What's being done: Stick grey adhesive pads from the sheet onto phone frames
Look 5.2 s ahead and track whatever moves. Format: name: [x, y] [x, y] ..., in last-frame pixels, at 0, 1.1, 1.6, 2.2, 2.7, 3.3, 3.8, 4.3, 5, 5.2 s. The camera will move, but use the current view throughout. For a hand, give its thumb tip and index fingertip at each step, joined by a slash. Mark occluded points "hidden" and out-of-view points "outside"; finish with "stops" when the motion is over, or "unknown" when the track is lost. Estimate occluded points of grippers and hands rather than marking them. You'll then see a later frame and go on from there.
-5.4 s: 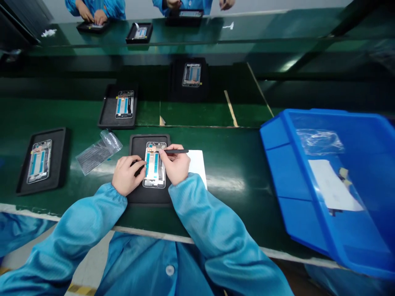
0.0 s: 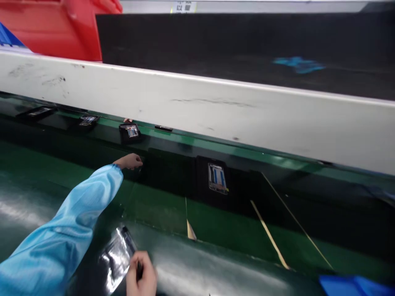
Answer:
black tray with phone frame: [214, 179] [217, 184] outside outside outside outside stops
clear film with black adhesive strips: [114, 261] [114, 261] [114, 261] [114, 261] [114, 261] [100, 265] outside outside outside outside
left hand: [142, 160]/[140, 160] [202, 187]/[196, 183] [184, 248]/[186, 234] [185, 275]/[189, 259] outside/[197, 290] [105, 265]/[95, 236] [68, 290]/[64, 285] outside/[60, 291] outside outside

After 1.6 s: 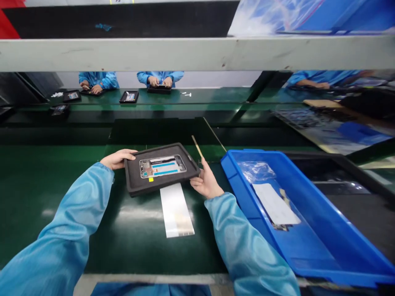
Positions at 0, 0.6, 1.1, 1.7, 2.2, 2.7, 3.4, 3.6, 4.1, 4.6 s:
black tweezers: hidden [151, 260] [197, 275] [177, 217] [150, 213] [142, 223] [116, 223] [105, 232] [107, 231] [111, 229]
black tray with phone frame: [160, 168] [134, 211] [133, 220] stops
clear film with black adhesive strips: [96, 176] [96, 176] [96, 176] [95, 188] [78, 199] [83, 213] [86, 225] [87, 225] [90, 222] [93, 221]
left hand: [138, 159]/[141, 154] [145, 175]/[148, 169] [150, 186]/[153, 180] [98, 187]/[88, 177] [74, 192]/[72, 193] [77, 217]/[72, 201] [83, 223]/[84, 215] [82, 226]/[87, 220] [84, 227]/[90, 224] [87, 226]/[92, 223]
right hand: [203, 157]/[193, 169] [135, 253]/[143, 267] [188, 263]/[179, 291] [166, 221]/[168, 218] [138, 218]/[140, 215] [128, 231]/[131, 229] [97, 229]/[101, 222] [87, 234]/[89, 231] [93, 231]/[94, 228] [95, 229]/[97, 226]

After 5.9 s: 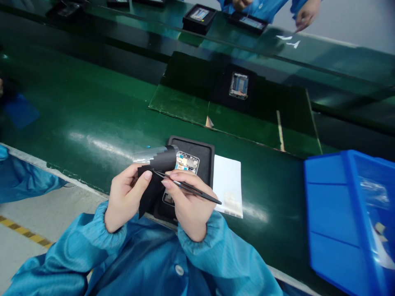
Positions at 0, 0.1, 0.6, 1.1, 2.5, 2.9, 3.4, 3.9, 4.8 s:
black tweezers: [188, 188] [188, 187] [220, 174] [221, 182] [214, 172] stops
clear film with black adhesive strips: [155, 169] [155, 169] [137, 166] [139, 151] stops
thin black adhesive strip: hidden hidden [189, 167] [187, 176] [186, 164] stops
left hand: [150, 171]/[153, 167] [150, 170]/[153, 166] [138, 154]/[133, 152] [185, 170]/[185, 172] [172, 176]/[180, 172] stops
right hand: [163, 179]/[170, 178] [163, 179]/[170, 178] [197, 168]/[203, 166] [198, 178]/[203, 175] [194, 164]/[198, 165] stops

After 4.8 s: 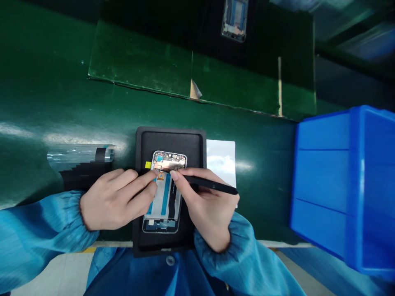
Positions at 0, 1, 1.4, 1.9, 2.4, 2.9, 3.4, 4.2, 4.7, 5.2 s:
black tweezers: [205, 183] [253, 195] [274, 194] [267, 198] [268, 199] [270, 200] [314, 208] [239, 197] [223, 194] [208, 196]
small grey adhesive pad: hidden hidden hidden hidden hidden [237, 188] [246, 191] [180, 191] [173, 187] [164, 186]
left hand: [148, 194]/[155, 183] [144, 197]/[154, 186] [137, 191]/[135, 172] [228, 183]/[238, 185] [221, 183]/[231, 187] [222, 184]/[229, 187] [246, 179]/[252, 157] [185, 192]/[160, 165] [137, 186]/[134, 169] [148, 199]/[150, 189]
right hand: [174, 172]/[179, 171] [212, 176]/[218, 176] [247, 183]/[255, 180] [242, 190]/[245, 187] [242, 191]/[247, 188] [243, 191]/[250, 189] [276, 197]/[286, 193] [203, 192]/[208, 181] [189, 184]/[197, 186] [178, 186]/[184, 188]

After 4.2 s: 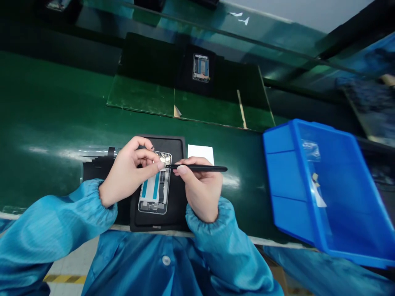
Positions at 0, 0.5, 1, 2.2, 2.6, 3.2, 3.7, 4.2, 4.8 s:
black tweezers: [197, 168] [194, 173] [185, 176] [185, 177] [185, 178] [185, 178] [184, 178] [190, 176] [190, 172]
small grey adhesive pad: [164, 166] [162, 171] [157, 172] [156, 173] [156, 173] [156, 173] [156, 175] hidden hidden
left hand: [165, 163]/[152, 150] [138, 175]/[136, 163] [145, 184]/[147, 175] [146, 184]/[149, 175] [146, 184]/[149, 176] [147, 184]/[149, 175] [145, 186]/[152, 179] [149, 186]/[159, 180] [151, 187]/[161, 179]
right hand: [177, 166]/[182, 162] [172, 168]/[178, 170] [166, 172]/[170, 173] [165, 173]/[169, 173] [165, 174]/[170, 173] [165, 174]/[170, 173] [165, 175]/[169, 173] [170, 171]/[175, 170] [174, 168]/[177, 168]

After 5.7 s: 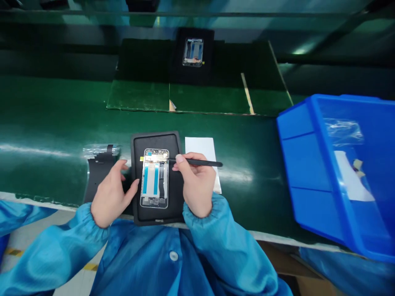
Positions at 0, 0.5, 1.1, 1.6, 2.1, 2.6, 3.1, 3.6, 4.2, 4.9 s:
black tweezers: [197, 162] [229, 175] [206, 167] [201, 172] [238, 181] [232, 179] [232, 178] [247, 183] [201, 185] [182, 171]
black tray with phone frame: [158, 178] [142, 177] [62, 137] [69, 136] stops
small grey adhesive pad: hidden hidden hidden hidden hidden hidden [207, 174] [207, 180] [169, 187] [155, 175]
left hand: [134, 178]/[128, 161] [114, 167]/[104, 149] [48, 135]/[21, 121] [132, 176]/[134, 161] [190, 181]/[203, 171] [194, 175]/[205, 165] [194, 174]/[205, 167] [196, 179]/[205, 166] [168, 186]/[164, 171] [140, 193]/[138, 176]
right hand: [178, 156]/[182, 157] [214, 166]/[215, 167] [190, 162]/[194, 163] [182, 171]/[188, 169] [218, 177]/[223, 175] [214, 176]/[218, 173] [214, 175]/[217, 172] [221, 179]/[229, 178] [182, 186]/[188, 181] [165, 170]/[170, 170]

